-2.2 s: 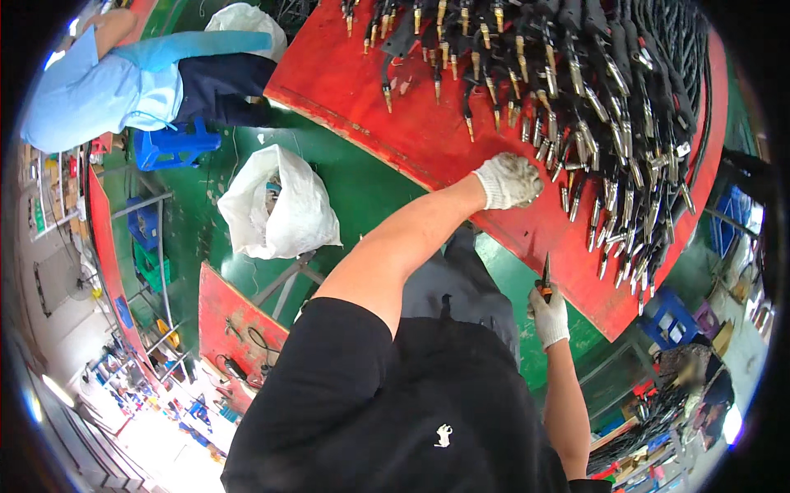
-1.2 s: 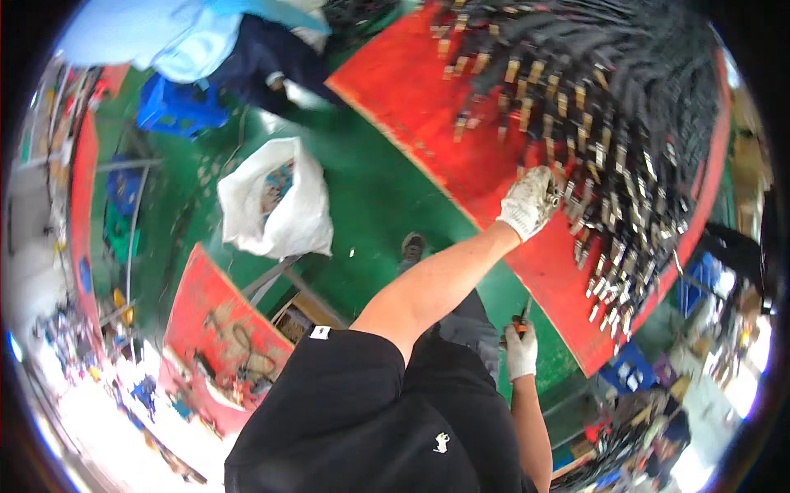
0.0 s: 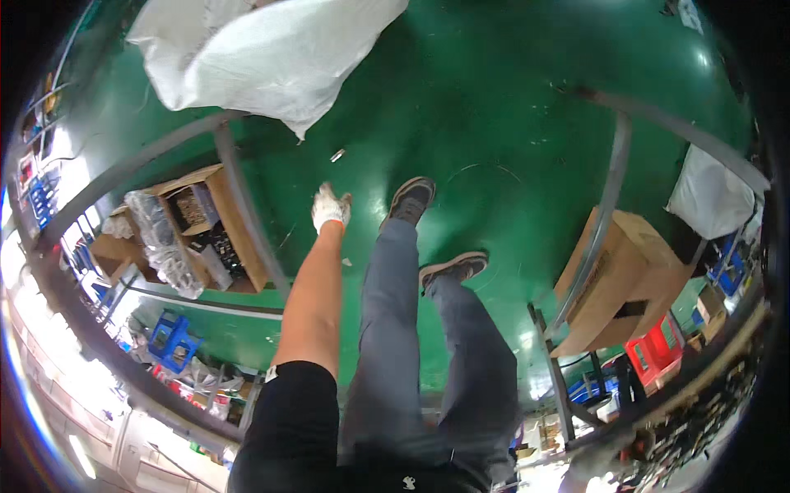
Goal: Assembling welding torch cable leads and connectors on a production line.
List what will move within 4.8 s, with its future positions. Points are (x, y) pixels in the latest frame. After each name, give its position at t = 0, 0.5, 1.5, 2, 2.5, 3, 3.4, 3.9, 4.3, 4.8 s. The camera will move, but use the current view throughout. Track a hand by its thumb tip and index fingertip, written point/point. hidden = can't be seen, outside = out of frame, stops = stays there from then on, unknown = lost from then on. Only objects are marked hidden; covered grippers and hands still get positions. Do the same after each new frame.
orange-handled pliers: hidden hidden (539, 457) (547, 447) (570, 417) (561, 420) (563, 420) stops
small silver metal nozzle: (337, 155) (415, 213) (647, 420) hidden hidden hidden hidden hidden hidden hidden
left hand: (349, 196)/(330, 185) (362, 170)/(352, 167) (634, 400)/(659, 380) (632, 372)/(636, 361) (619, 338)/(641, 308) (693, 357)/(719, 322) (638, 396)/(679, 384) (648, 387)/(664, 372) (641, 375)/(653, 373) (629, 375)/(635, 365)
right hand: (627, 409)/(644, 406) (634, 420)/(645, 415) (532, 465)/(542, 455) (543, 455)/(548, 441) (565, 424)/(575, 418) (554, 426)/(563, 424) (554, 426)/(564, 425) (556, 429)/(565, 426) stops

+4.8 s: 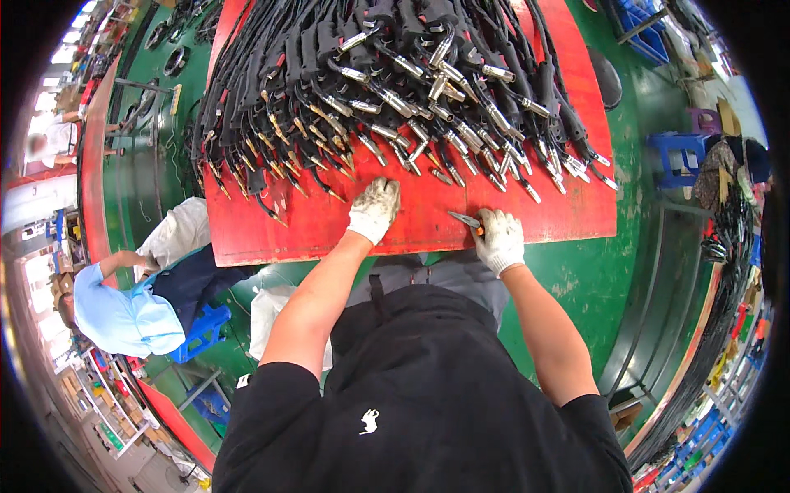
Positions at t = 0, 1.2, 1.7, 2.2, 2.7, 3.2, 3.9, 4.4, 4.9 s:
orange-handled pliers: (472, 223) (478, 216) (407, 191) (393, 182) (409, 185) (484, 302) (589, 395) (586, 296) (538, 258)
long thin wire: hidden hidden hidden hidden hidden (471, 281) (466, 277) (504, 292) (542, 307)
left hand: (397, 196)/(396, 186) (285, 323)/(285, 321) (301, 298)/(284, 294) (304, 273)/(287, 267) (347, 232)/(340, 223) (385, 158)/(395, 162) (410, 198)/(413, 191) (526, 299)/(530, 297) (510, 313)/(512, 299)
right hand: (482, 228)/(485, 214) (469, 225)/(474, 205) (408, 209)/(419, 199) (389, 194)/(407, 186) (401, 201)/(417, 198) (481, 313)/(493, 304) (584, 402)/(586, 401) (575, 305)/(575, 300) (529, 258)/(532, 265)

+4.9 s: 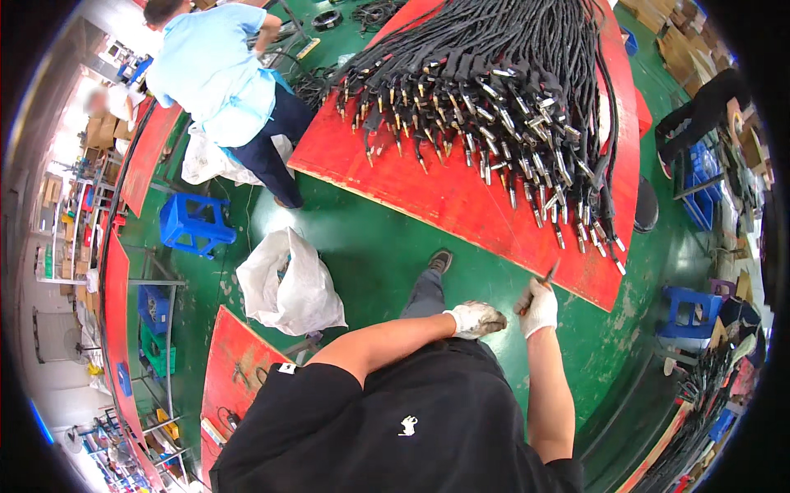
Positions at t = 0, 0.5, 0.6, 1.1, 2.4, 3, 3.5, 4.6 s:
orange-handled pliers: (546, 281) (576, 420) (574, 459) (594, 390) hidden (546, 322) (472, 162) (481, 187)
long thin wire: (529, 341) (557, 367) (560, 396) hidden hidden hidden hidden hidden
left hand: (502, 330)/(507, 322) (491, 185)/(499, 193) (469, 170)/(477, 176) (534, 310)/(539, 311) (505, 211)/(507, 220) (419, 225)/(424, 228) (402, 209)/(406, 218) (415, 205)/(418, 208)
right hand: (538, 279)/(539, 286) (570, 423)/(574, 423) (570, 449)/(573, 450) (589, 387)/(591, 387) (561, 459)/(563, 456) (536, 325)/(539, 319) (461, 163)/(460, 167) (470, 193)/(474, 200)

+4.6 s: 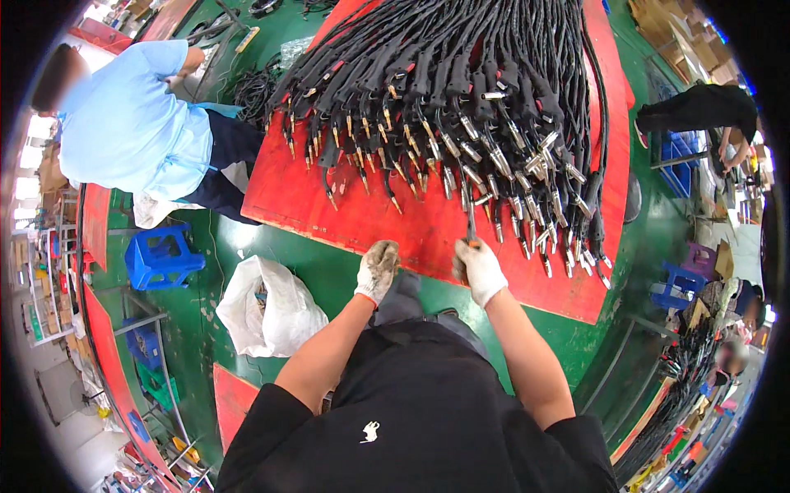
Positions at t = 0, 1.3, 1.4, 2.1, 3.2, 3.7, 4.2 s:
orange-handled pliers: (472, 234) (558, 350) (533, 322) (540, 427) (547, 383) (536, 443) (546, 395)
long thin wire: hidden (492, 240) (485, 244) (512, 335) (515, 305) hidden hidden
left hand: (397, 248)/(400, 248) (514, 366)/(513, 368) (506, 374)/(506, 374) (474, 194)/(486, 202) (490, 343)/(487, 334) (491, 204)/(499, 209) (514, 304)/(514, 300)
right hand: (460, 242)/(464, 250) (546, 363)/(545, 364) (526, 325)/(524, 327) (535, 421)/(537, 422) (538, 371)/(539, 375) (526, 427)/(526, 427) (541, 394)/(543, 394)

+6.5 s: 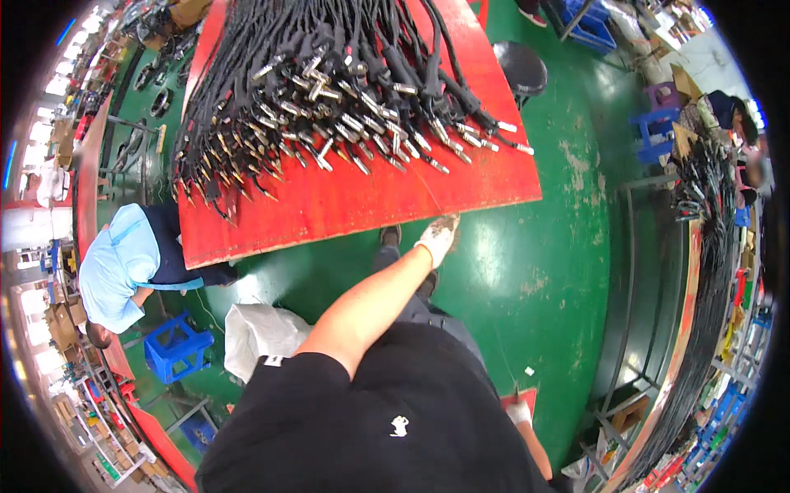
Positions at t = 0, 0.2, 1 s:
orange-handled pliers: (516, 397) (538, 405) (521, 242)
long thin wire: (499, 339) (496, 295) (492, 220)
left hand: (459, 217)/(462, 222) (461, 208)/(464, 215) (490, 316)/(498, 308)
right hand: (510, 405)/(513, 405) (530, 397)/(530, 397) (515, 239)/(517, 250)

